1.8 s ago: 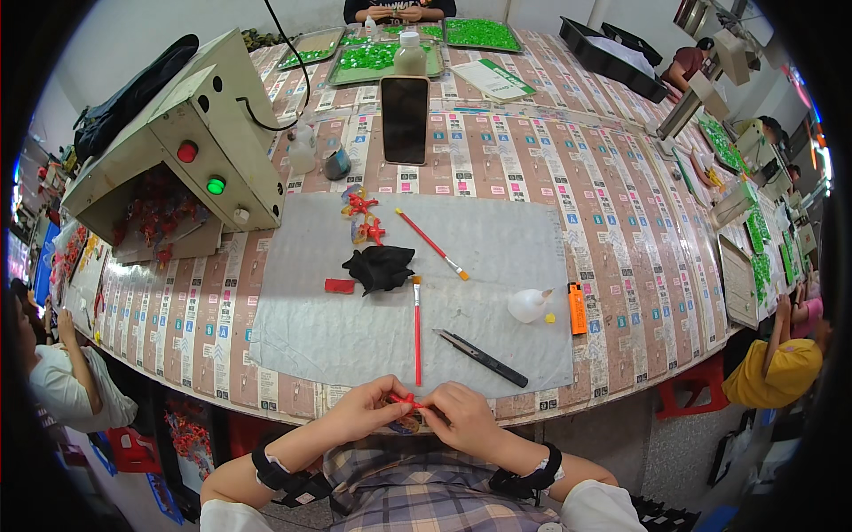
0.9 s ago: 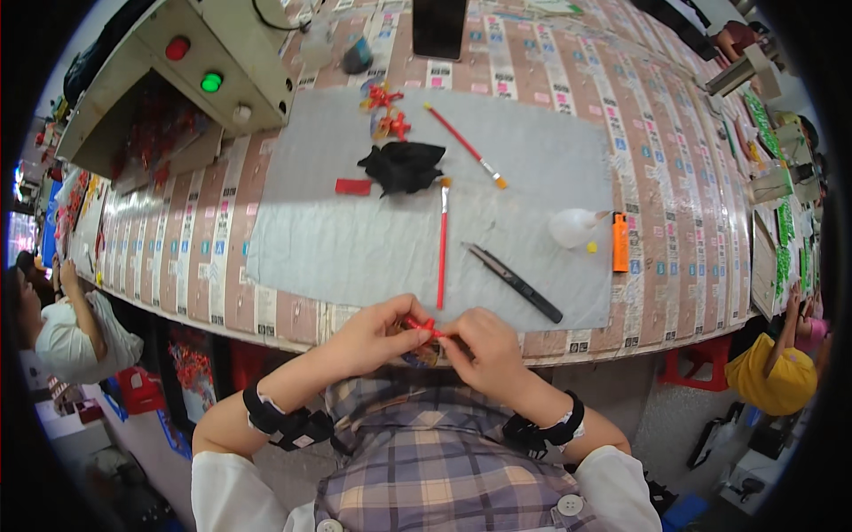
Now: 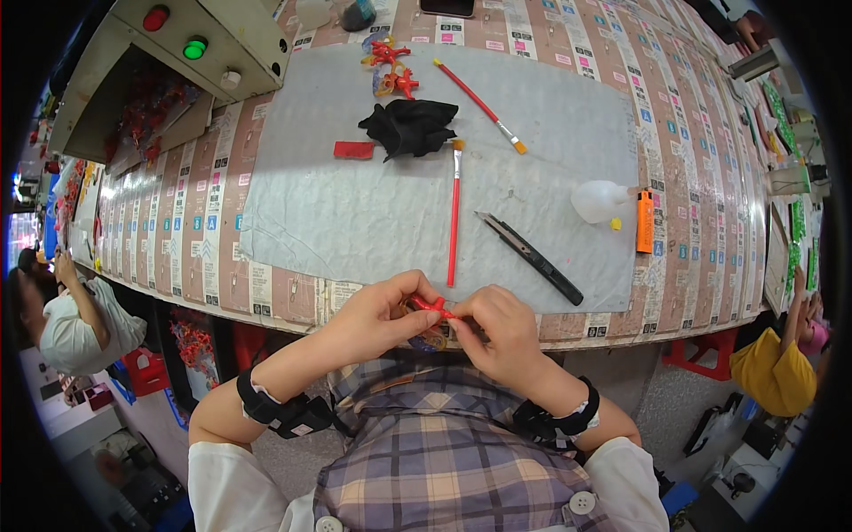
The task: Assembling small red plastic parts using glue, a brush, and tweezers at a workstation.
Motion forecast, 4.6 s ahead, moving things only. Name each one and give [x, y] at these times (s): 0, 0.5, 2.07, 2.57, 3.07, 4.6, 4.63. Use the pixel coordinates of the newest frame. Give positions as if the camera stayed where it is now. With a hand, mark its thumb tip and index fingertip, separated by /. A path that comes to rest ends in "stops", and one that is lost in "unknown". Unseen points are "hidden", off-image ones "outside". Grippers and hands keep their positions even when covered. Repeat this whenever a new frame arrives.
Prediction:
small red plastic figure with translucent base: [435, 310] [435, 310] [436, 311] [435, 309] [439, 316] [440, 335] [440, 335]
left hand: [436, 315]/[435, 308] [434, 315]/[435, 310] [435, 316]/[435, 309] [435, 314]/[435, 308] [438, 315]/[441, 310] [440, 340]/[444, 330] [441, 342]/[444, 331]

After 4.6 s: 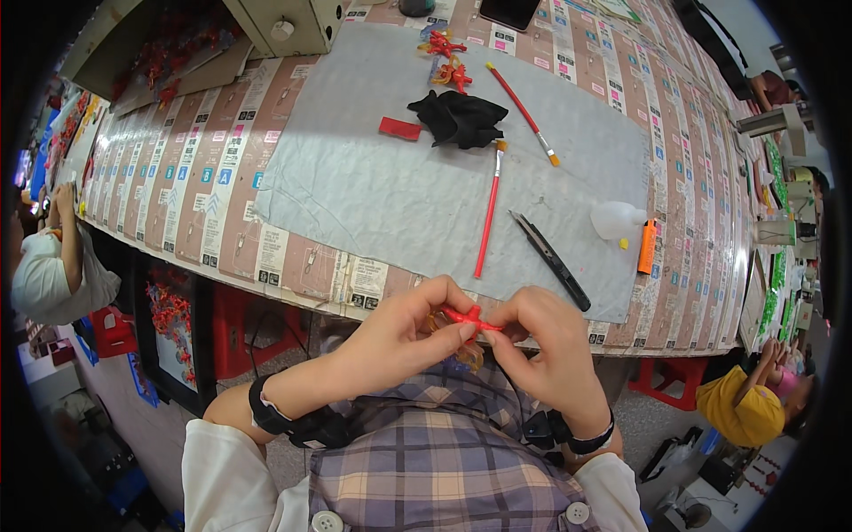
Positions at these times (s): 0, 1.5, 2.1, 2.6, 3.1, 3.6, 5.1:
small red plastic figure with translucent base: [470, 322] [474, 337] [471, 335] [456, 299] [456, 296] stops
left hand: [471, 328]/[471, 319] [473, 339]/[474, 336] [471, 339]/[472, 332] [455, 307]/[454, 298] [455, 303]/[454, 294] stops
right hand: [488, 334]/[502, 325] [494, 352]/[509, 348] [491, 349]/[503, 348] [470, 311]/[481, 309] stops

